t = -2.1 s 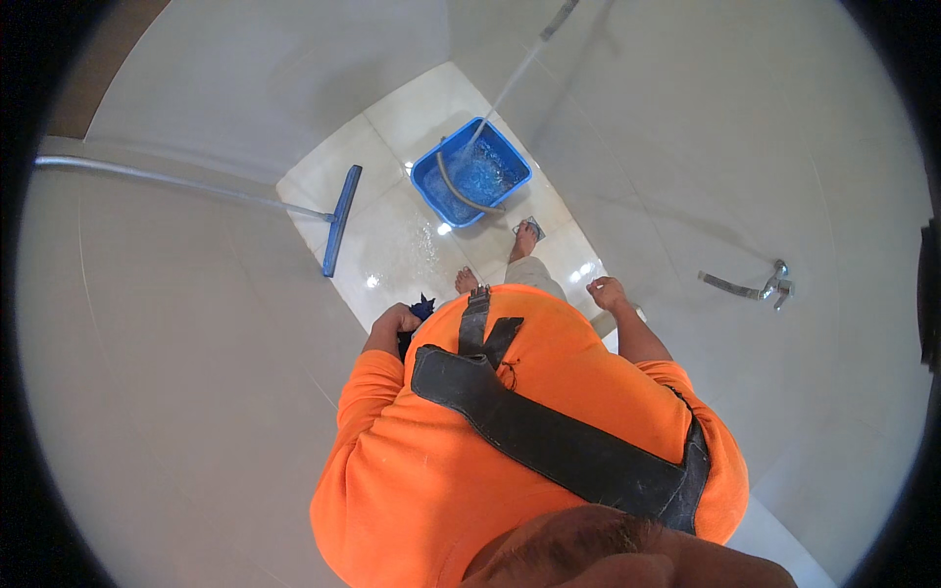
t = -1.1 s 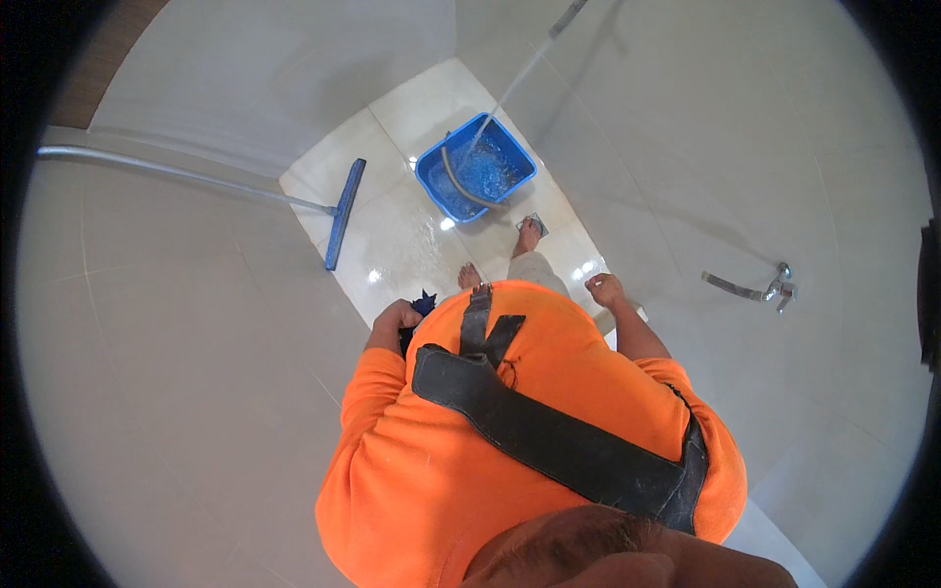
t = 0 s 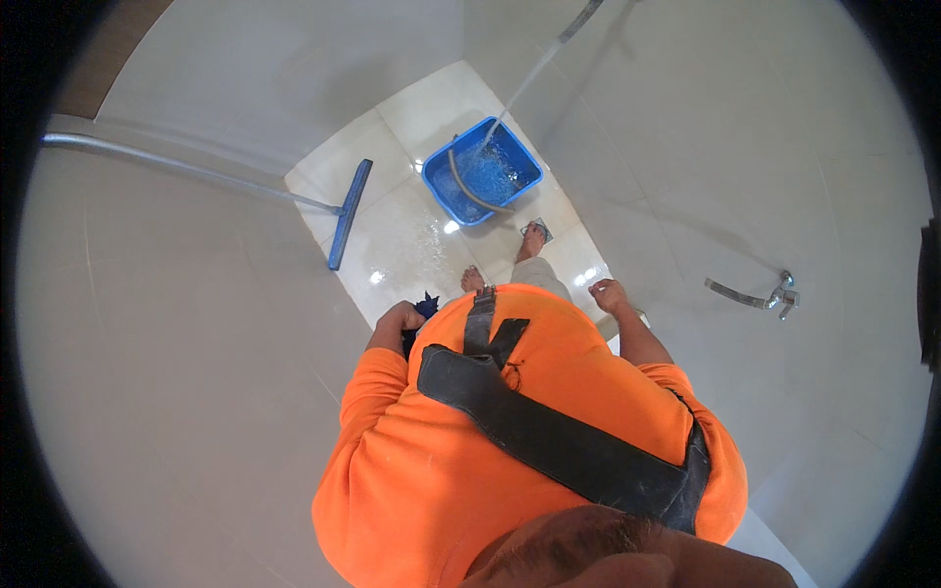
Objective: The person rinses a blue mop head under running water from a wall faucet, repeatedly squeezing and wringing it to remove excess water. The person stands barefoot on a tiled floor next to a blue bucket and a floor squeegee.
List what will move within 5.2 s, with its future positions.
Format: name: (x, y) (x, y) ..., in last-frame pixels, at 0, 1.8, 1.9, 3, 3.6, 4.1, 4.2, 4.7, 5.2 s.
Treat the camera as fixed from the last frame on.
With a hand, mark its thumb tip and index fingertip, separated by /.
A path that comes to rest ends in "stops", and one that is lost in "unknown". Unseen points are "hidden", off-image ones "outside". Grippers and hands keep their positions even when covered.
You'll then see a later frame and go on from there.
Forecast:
dark blue mop head: (422, 315) (423, 316) (423, 315) (424, 313) (419, 315) (390, 233) (402, 218) (410, 220) (404, 237)
left hand: (430, 329)/(414, 324) (430, 331)/(415, 325) (429, 331)/(415, 324) (429, 328)/(416, 325) (424, 326)/(411, 318) (381, 216)/(373, 208) (387, 193)/(387, 189) (355, 208)/(393, 179) (360, 248)/(405, 211)
right hand: (588, 289)/(594, 292) (589, 294)/(594, 295) (589, 293)/(594, 295) (588, 286)/(594, 287) (585, 288)/(591, 289) (537, 241)/(542, 232) (504, 244)/(513, 211) (454, 261)/(453, 213) (456, 269)/(443, 230)

